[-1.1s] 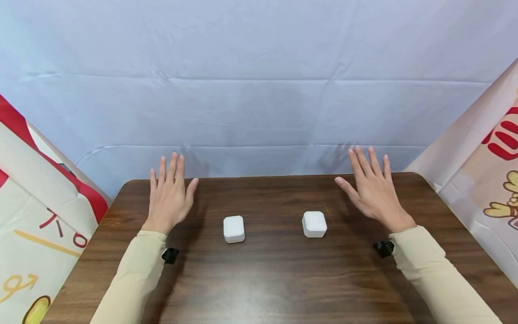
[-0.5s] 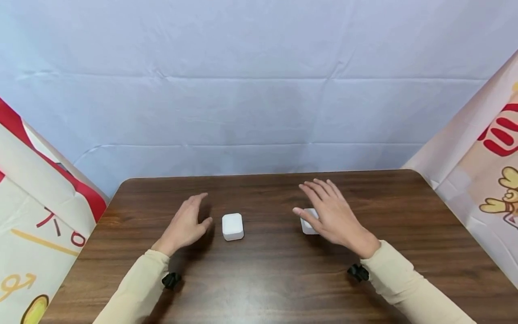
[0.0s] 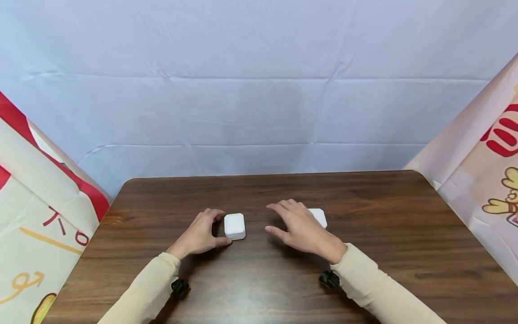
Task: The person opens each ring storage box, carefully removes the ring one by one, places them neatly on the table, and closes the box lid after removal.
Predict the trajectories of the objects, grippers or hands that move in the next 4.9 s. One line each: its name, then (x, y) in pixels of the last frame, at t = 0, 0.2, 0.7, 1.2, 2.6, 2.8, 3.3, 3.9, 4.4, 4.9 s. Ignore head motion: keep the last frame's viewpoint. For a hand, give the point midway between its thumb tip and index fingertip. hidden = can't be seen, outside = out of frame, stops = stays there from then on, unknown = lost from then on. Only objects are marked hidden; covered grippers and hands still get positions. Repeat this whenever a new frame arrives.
small silver ring: hidden hidden hidden hidden (235, 228) (235, 226) (239, 257) (235, 262) stops
right hand: (272, 217) (259, 223) (243, 228) (242, 226) (243, 228) (243, 226) (247, 259) (248, 224) (241, 214) (246, 220)

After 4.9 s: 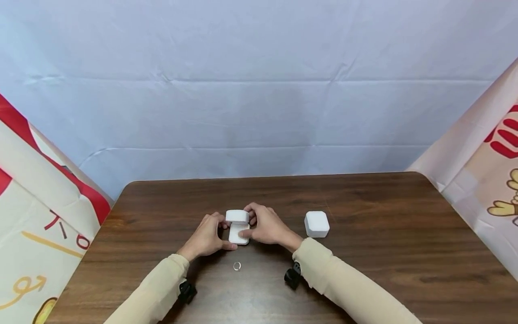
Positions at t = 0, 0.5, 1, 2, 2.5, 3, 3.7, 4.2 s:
left hand: (239, 238) (241, 235) (241, 236) (312, 224) (320, 228) (316, 210) (321, 228) (322, 228)
right hand: (247, 223) (243, 211) (244, 227) (324, 229) stops

